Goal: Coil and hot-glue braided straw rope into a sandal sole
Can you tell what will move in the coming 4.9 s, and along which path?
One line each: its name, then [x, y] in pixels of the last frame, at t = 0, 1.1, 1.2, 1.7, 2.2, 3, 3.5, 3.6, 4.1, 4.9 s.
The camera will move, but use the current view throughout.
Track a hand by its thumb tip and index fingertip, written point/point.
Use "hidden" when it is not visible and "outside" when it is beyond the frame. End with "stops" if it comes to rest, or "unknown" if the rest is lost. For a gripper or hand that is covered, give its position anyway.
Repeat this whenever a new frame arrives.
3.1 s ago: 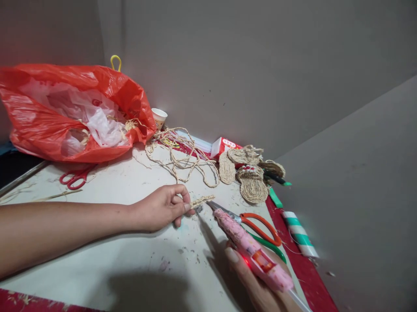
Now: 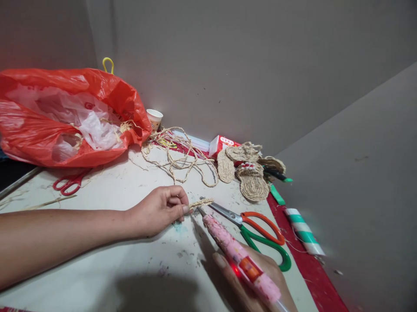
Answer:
pink hot glue gun: hidden [225, 266] [230, 270] [221, 242] [227, 238] stops
braided straw rope: [195, 205] [196, 208] [196, 205] [198, 198] [217, 241] [217, 252] [209, 257] [209, 257] [211, 259] [220, 258]
left hand: [190, 212]/[187, 213] [191, 213]/[187, 212] [192, 210]/[186, 210] [191, 205]/[185, 207] [197, 241]/[204, 246] [211, 254]/[209, 237] [213, 270]/[214, 266] [211, 266]/[212, 266] [210, 269]/[212, 258] [206, 257]/[208, 262]

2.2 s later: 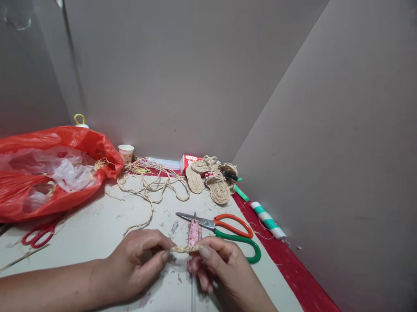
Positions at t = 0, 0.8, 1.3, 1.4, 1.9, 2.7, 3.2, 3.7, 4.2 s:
braided straw rope: [182, 250] [183, 260] [177, 266] [178, 267] [180, 269] [187, 265] [193, 261] [189, 263] [187, 242]
left hand: [166, 255]/[173, 258] [174, 261]/[176, 248] [178, 275]/[181, 274] [177, 273]/[181, 275] [178, 277]/[182, 267] [174, 267]/[179, 273] [173, 248]/[182, 254] [177, 269]/[181, 270] [175, 247]/[171, 256]
right hand: [195, 245]/[193, 263] [190, 263]/[189, 271] [188, 273]/[184, 276] [187, 273]/[184, 276] [186, 273]/[185, 277] [189, 269]/[190, 263] [191, 262]/[195, 270] [190, 266]/[195, 275] [219, 231]/[206, 226]

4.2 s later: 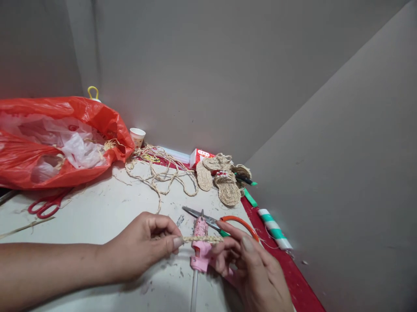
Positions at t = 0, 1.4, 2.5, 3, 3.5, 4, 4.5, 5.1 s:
braided straw rope: [199, 239] [201, 248] [197, 255] [202, 256] [210, 263] [208, 263] stops
left hand: [188, 242]/[180, 249] [189, 248]/[180, 262] unknown
right hand: [238, 235]/[219, 225] [220, 253]/[199, 244] [225, 252]/[205, 264] [225, 252]/[210, 281] [231, 253]/[210, 283] [226, 243]/[209, 278] [221, 249]/[202, 280] [219, 260]/[207, 285]

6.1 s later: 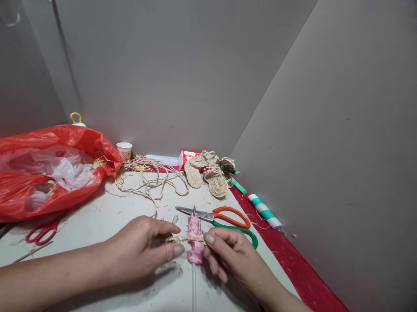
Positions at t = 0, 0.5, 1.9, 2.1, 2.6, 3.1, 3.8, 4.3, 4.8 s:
braided straw rope: [190, 238] [195, 244] [184, 231] [186, 235] [191, 262] [188, 246] [188, 253] [189, 259] [183, 263]
left hand: [182, 248]/[182, 246] [182, 248]/[182, 260] [165, 230]/[173, 227] [167, 234]/[174, 231] [176, 261]/[187, 255] [178, 248]/[187, 247] [179, 248]/[185, 251] [191, 253]/[197, 258] [191, 252]/[184, 252]
right hand: [200, 231]/[204, 259] [213, 227]/[199, 240] [228, 220]/[224, 231] [230, 223]/[232, 252] [190, 264]/[190, 268] [195, 254]/[197, 269] [188, 256]/[197, 276] [188, 251]/[192, 269] [188, 250]/[190, 272]

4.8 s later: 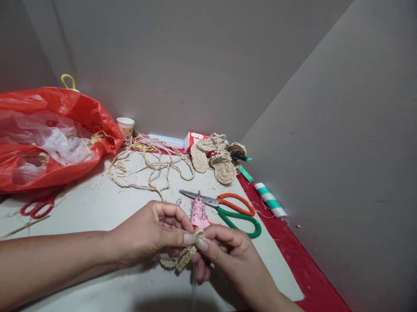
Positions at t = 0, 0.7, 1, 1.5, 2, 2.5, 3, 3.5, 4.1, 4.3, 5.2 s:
braided straw rope: [189, 249] [192, 239] [195, 235] [196, 244] [194, 244] [195, 238] [185, 216] [182, 215] [181, 244] [192, 247] [221, 224]
left hand: [201, 240]/[190, 237] [199, 243]/[189, 245] [198, 246]/[187, 240] [205, 255]/[188, 243] [207, 256]/[192, 250] [200, 245]/[186, 248] [186, 222]/[180, 223] [187, 216]/[180, 215] [195, 236]/[189, 236] [197, 237]/[192, 238] [166, 177]/[162, 179]
right hand: [195, 236]/[194, 257] [193, 234]/[192, 248] [195, 239]/[196, 245] [201, 251]/[197, 234] [199, 247]/[200, 243] [206, 230]/[206, 237] [224, 214]/[229, 234] [220, 222]/[233, 251] [206, 243]/[186, 233] [212, 249]/[196, 240] [243, 213]/[234, 216]

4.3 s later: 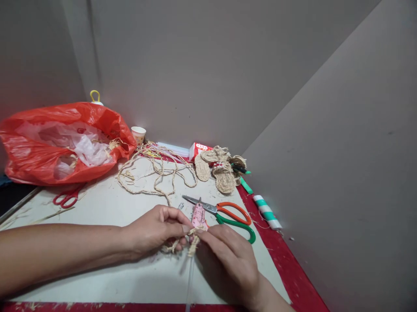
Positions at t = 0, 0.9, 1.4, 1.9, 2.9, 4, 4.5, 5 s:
pink hot glue gun: [199, 219] [199, 219] [199, 219] [199, 219] [199, 219] [199, 219] [208, 232] hidden
braided straw rope: [192, 239] [217, 223] [233, 242] hidden [167, 183] [140, 219] [148, 212] [160, 212]
left hand: [197, 231]/[193, 233] [175, 182]/[171, 183] [248, 259]/[234, 245] unknown
right hand: [208, 243]/[196, 233] [234, 216]/[229, 218] [230, 258]/[216, 250] [264, 210]/[251, 217] [166, 190]/[165, 202] [207, 220]/[202, 205] [215, 244]/[212, 232] unknown

